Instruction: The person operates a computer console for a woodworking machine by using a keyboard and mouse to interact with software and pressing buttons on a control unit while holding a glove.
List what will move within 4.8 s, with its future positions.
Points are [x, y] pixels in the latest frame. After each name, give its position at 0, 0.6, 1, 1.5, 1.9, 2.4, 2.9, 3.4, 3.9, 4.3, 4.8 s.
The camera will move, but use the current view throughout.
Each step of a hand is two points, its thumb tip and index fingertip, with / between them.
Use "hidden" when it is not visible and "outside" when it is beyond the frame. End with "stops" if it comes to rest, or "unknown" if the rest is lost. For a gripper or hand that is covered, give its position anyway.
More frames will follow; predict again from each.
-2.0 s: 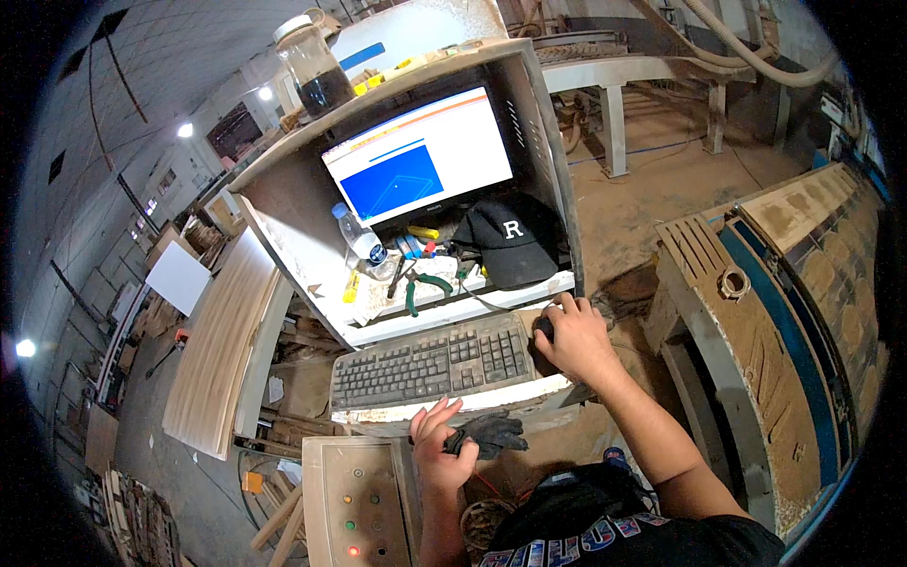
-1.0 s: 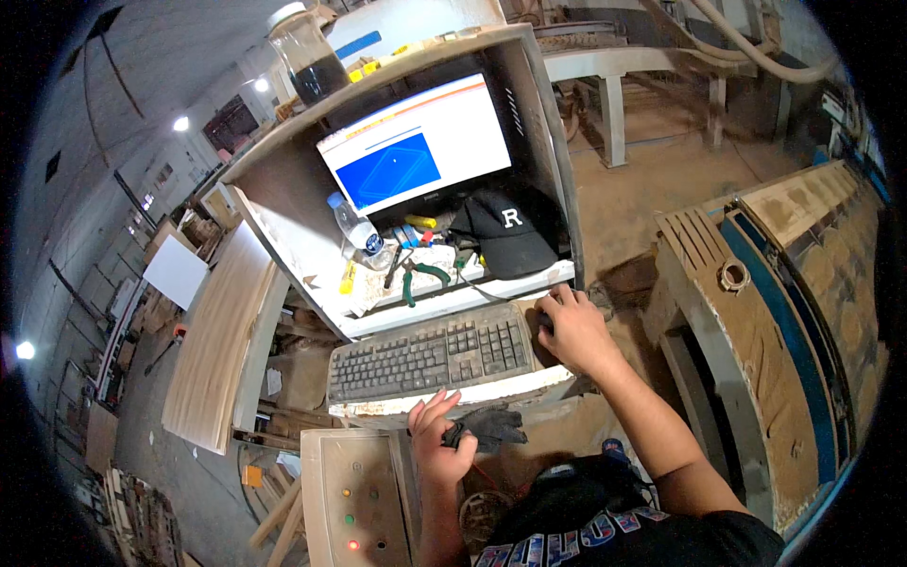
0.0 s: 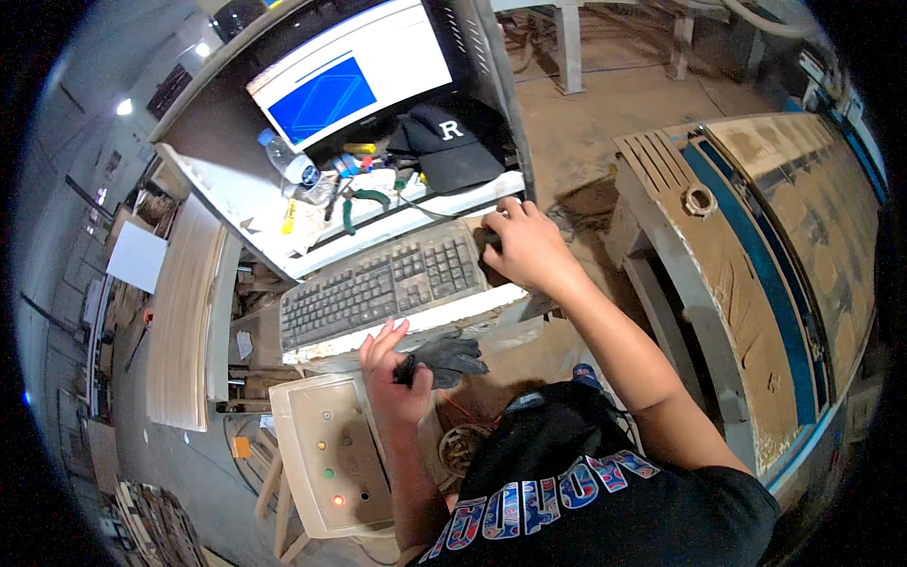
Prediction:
right hand: [492, 247]/[493, 224] [498, 241]/[496, 219] [484, 251]/[483, 233] [527, 341]/[523, 334] [524, 334]/[530, 337] [512, 392]/[510, 388] [493, 253]/[490, 232] [497, 251]/[490, 223] [507, 249]/[492, 225] [510, 242]/[499, 217] [502, 251]/[498, 217]

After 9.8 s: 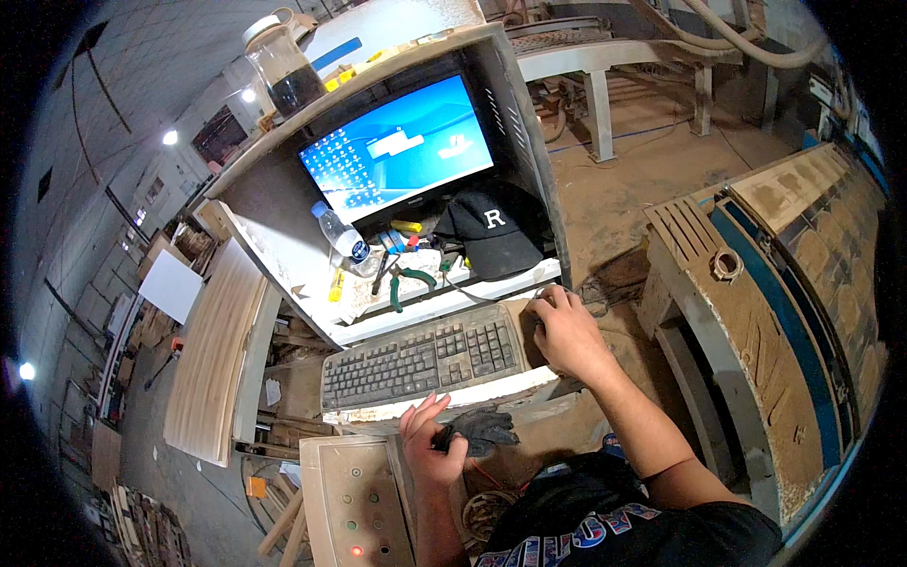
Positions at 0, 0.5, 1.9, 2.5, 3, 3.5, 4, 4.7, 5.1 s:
dark work glove: [482, 430] [480, 431] [650, 417] [656, 407] [665, 399] [639, 411] [607, 417] [583, 429] [504, 456]
dark work glove: [475, 442] [473, 444] [659, 423] [721, 411] [701, 398] [647, 422] [632, 420] [589, 421] [514, 463]
left hand: [452, 436]/[441, 437] [450, 435]/[440, 436] [651, 450]/[656, 424] [632, 394]/[644, 391] [652, 395]/[656, 394] [644, 414]/[644, 404] [606, 418]/[603, 416] [580, 444]/[573, 433] [503, 463]/[496, 447]
right hand: [542, 331]/[536, 306] [538, 333]/[535, 307] [651, 436]/[649, 434] [727, 406]/[717, 410] [702, 414]/[701, 403] [644, 424]/[642, 403] [631, 415]/[632, 395] [593, 429]/[582, 403] [551, 389]/[541, 382]

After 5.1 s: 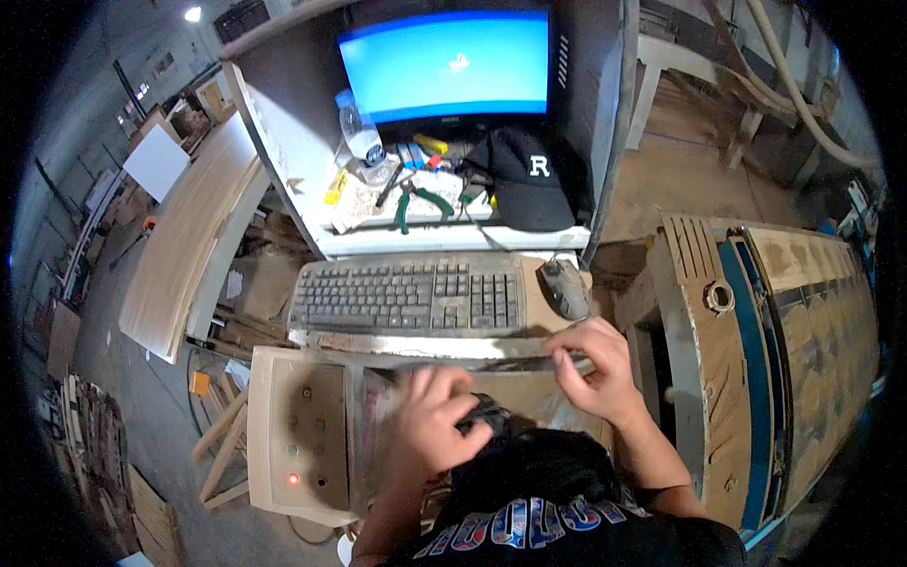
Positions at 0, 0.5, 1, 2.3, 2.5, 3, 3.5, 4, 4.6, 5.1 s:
dark work glove: [480, 417] [425, 388] [439, 387] [440, 387] [441, 388] [439, 388] [432, 390] [429, 401] stops
dark work glove: [489, 427] [431, 399] [448, 394] [449, 395] [450, 397] [448, 397] [443, 402] [424, 417] [418, 407] [415, 409]
left hand: [478, 424]/[474, 405] [419, 391]/[409, 383] [435, 395]/[422, 390] [440, 396]/[423, 390] [440, 397]/[423, 391] [438, 396]/[424, 390] [432, 394]/[416, 391] [411, 392]/[409, 342] [409, 388]/[402, 379] [409, 388]/[401, 377]
right hand: [555, 361]/[548, 351] [537, 392]/[542, 366] [534, 373]/[543, 357] [525, 369]/[540, 364] [524, 370]/[538, 364] [530, 371]/[542, 365] [524, 371]/[538, 369] [516, 370]/[528, 371] [502, 372]/[507, 367] [485, 375]/[483, 364]

